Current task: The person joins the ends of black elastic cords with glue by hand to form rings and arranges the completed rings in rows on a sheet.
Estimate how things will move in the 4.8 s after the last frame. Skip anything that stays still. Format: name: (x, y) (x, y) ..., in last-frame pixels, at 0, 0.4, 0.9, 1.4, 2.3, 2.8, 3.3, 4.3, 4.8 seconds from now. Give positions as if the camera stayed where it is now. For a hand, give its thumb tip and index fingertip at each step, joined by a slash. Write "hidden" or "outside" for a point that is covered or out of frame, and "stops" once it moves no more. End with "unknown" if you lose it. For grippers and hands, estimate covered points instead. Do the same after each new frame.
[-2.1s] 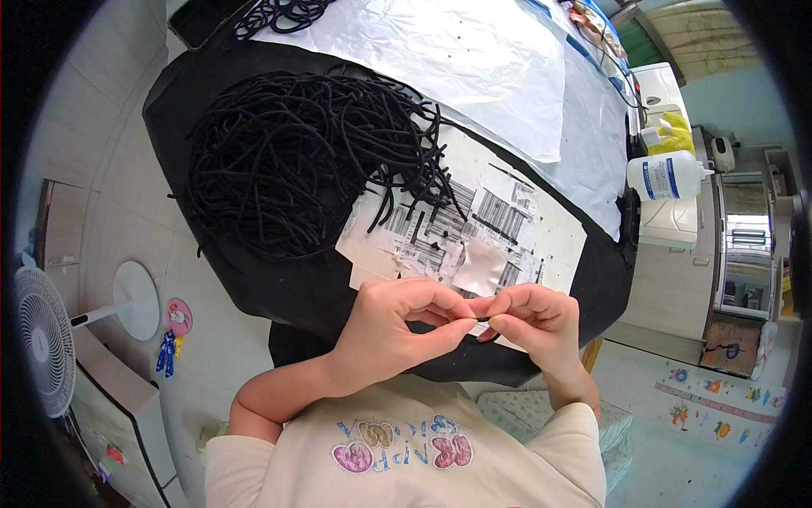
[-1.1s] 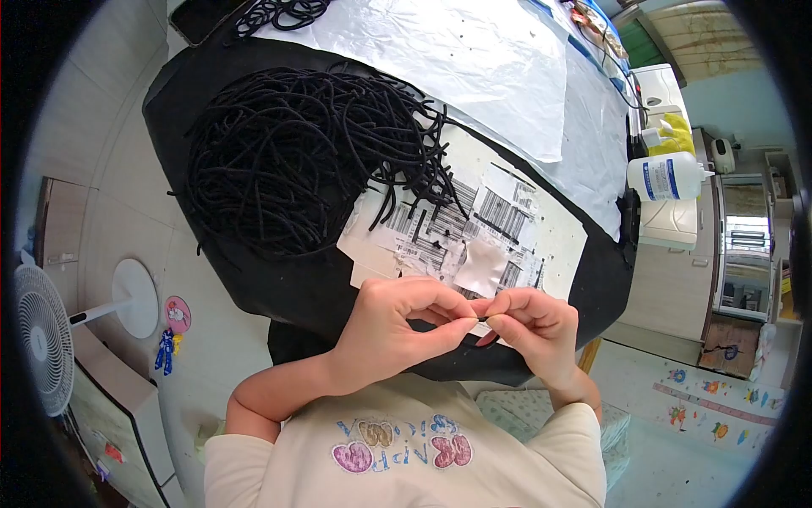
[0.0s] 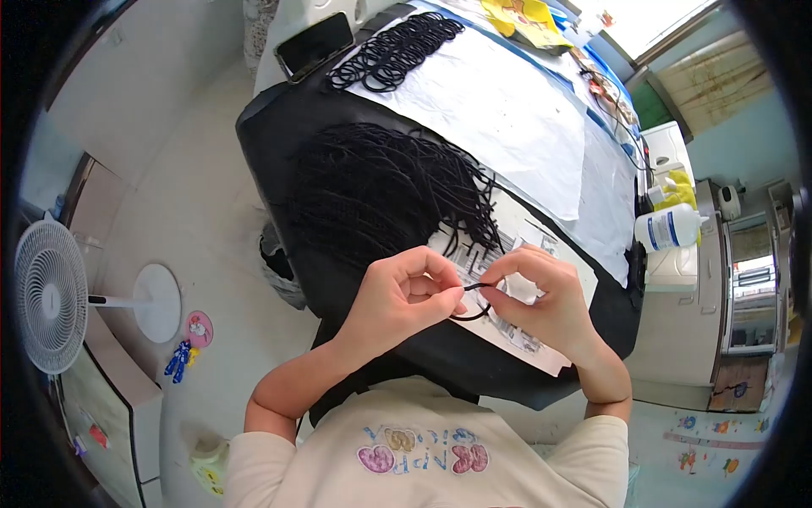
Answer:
black elastic cord: (473, 302) (395, 103) (375, 84) (363, 75) hidden hidden hidden hidden hidden
black elastic cord: hidden hidden hidden hidden (415, 270) (530, 325) (527, 323) (519, 321) (523, 333)
left hand: (453, 294)/(454, 283) (325, 227)/(325, 209) (297, 257)/(308, 244) (331, 244)/(330, 233) (401, 250)/(401, 237) (499, 326)/(513, 304) (503, 328)/(510, 316) stops
right hand: (490, 293)/(491, 280) (413, 103)/(413, 103) (394, 75)/(400, 72) (437, 142)/(436, 139) (486, 285)/(490, 246) (556, 331)/(548, 321) (540, 317)/(540, 306) (528, 315)/(532, 307) (532, 325)/(532, 314)

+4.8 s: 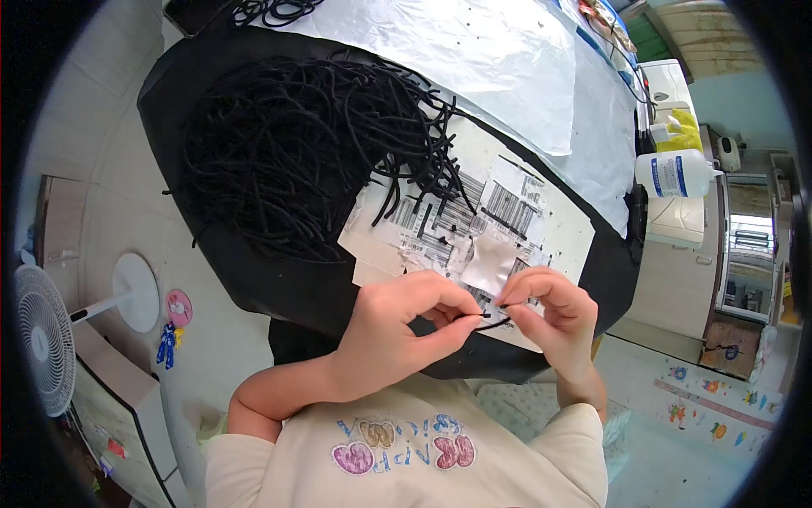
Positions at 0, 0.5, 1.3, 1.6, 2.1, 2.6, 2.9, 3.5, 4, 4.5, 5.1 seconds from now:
black elastic cord: (495, 323) (490, 332) (486, 332) (485, 333) (486, 336) (476, 343) (433, 334) (255, 217) (266, 11) (262, 12) hidden
left hand: (464, 322)/(471, 308) (460, 327)/(468, 314) (460, 327)/(467, 316) (462, 323)/(469, 311) (462, 324)/(469, 314) (454, 329)/(457, 319) (413, 322)/(416, 309) (251, 241)/(232, 213) (185, 240)/(173, 225) (199, 229)/(186, 219) (225, 223)/(210, 213)
right hand: (508, 308)/(508, 294) (501, 322)/(491, 309) (499, 320)/(488, 308) (498, 320)/(487, 308) (498, 320)/(487, 309) (488, 325)/(477, 308) (454, 315)/(444, 294) (322, 192)/(313, 172) (295, 3)/(302, 9) (307, 6)/(320, 10) (386, 224)/(375, 140)

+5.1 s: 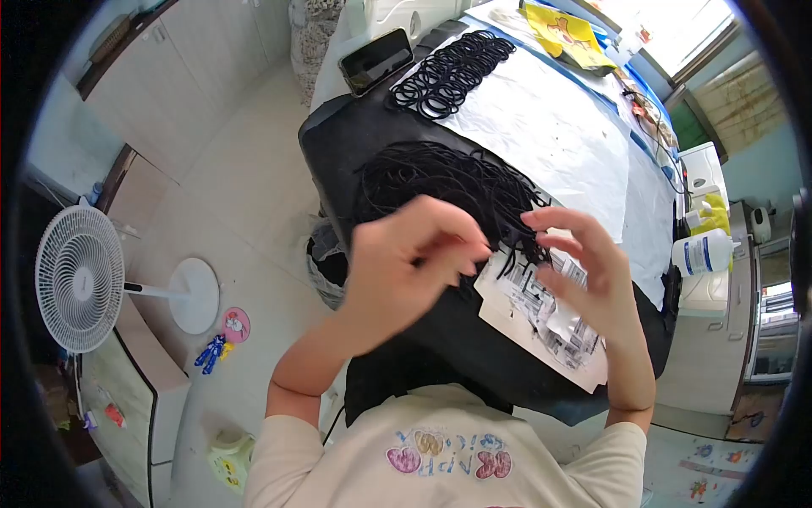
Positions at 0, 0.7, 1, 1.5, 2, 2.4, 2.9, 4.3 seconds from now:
black elastic cord: (477, 264) (611, 375) (611, 344) (583, 328) (575, 323) (573, 322) (576, 331) (573, 335)
left hand: (473, 244)/(470, 236) (520, 411)/(536, 409) (557, 377)/(569, 373) (549, 344)/(556, 334) stops
right hand: (539, 264)/(538, 222) (615, 380)/(607, 372) (596, 349)/(593, 336) (577, 338)/(579, 327) (573, 333)/(577, 327) (573, 333)/(578, 326) (572, 342)/(565, 335) (566, 345)/(560, 338)

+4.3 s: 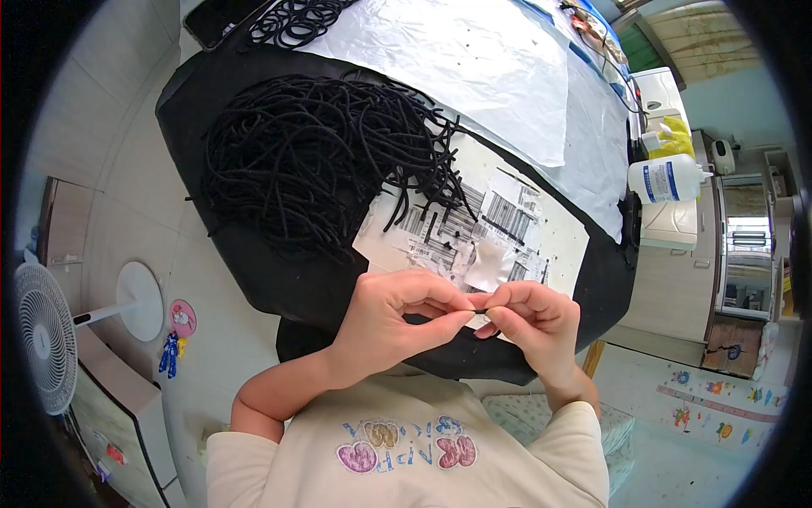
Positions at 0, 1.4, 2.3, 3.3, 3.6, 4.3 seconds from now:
black elastic cord: (483, 323) (351, 434) (263, 37) (220, 36) hidden hidden
black elastic cord: hidden hidden hidden (277, 201) (468, 286) (512, 313)
left hand: (459, 318)/(466, 307) (394, 347)/(391, 347) (227, 234)/(216, 214) (277, 211)/(250, 197) (420, 310)/(427, 302) (477, 343)/(497, 336)
right hand: (492, 312)/(483, 304) (410, 353)/(396, 330) (308, 32)/(311, 39) (332, 147)/(332, 88) (464, 318)/(474, 249) (529, 295)/(533, 280)

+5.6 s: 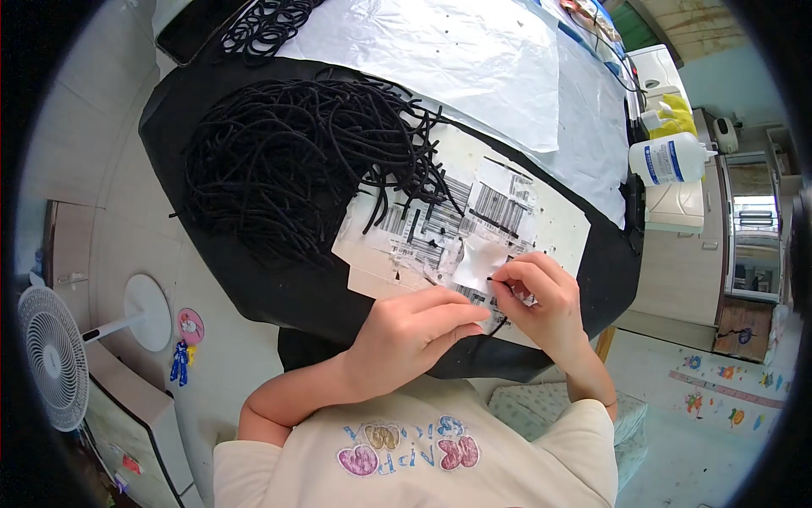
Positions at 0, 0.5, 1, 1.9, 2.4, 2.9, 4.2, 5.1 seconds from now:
black elastic cord: (501, 324) (505, 327) (522, 325) (484, 312) (480, 312) (478, 310) (478, 317) (491, 370)
left hand: (472, 327)/(480, 313) (465, 379)/(487, 364) (494, 365)/(496, 361) (457, 306)/(459, 294) (455, 304)/(460, 295) (456, 304)/(458, 293) (456, 308)/(461, 299) (486, 359)/(493, 353)
right hand: (499, 288)/(505, 278) (499, 286)/(504, 278) (511, 293)/(512, 283) (496, 305)/(491, 291) (491, 303)/(485, 287) (488, 303)/(483, 285) (486, 308)/(484, 292) (490, 360)/(476, 339)

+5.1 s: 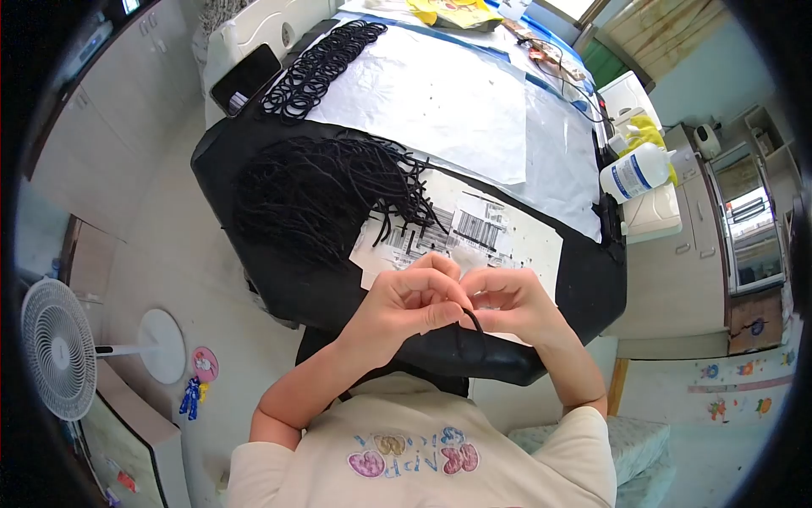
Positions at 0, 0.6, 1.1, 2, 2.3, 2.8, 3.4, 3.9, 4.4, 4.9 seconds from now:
black elastic cord: (471, 333) (455, 206) (421, 78) (398, 53) (405, 57) (402, 46) (394, 30) (387, 29) stops
left hand: (460, 310)/(465, 306) (357, 240)/(373, 227) (373, 283)/(381, 260) (381, 298)/(398, 270) (383, 300)/(392, 269) (372, 300)/(391, 264) (374, 295)/(390, 261) (379, 296)/(390, 272) (125, 302)/(128, 285) outside/(208, 495)
right hand: (466, 319)/(454, 304) (469, 193)/(467, 195) (433, 71)/(433, 78) (394, 39)/(402, 44) (411, 46)/(418, 48) (410, 44)/(424, 47) (405, 32)/(413, 38) (419, 26)/(425, 32) (391, 118)/(392, 122) (284, 180)/(286, 173)

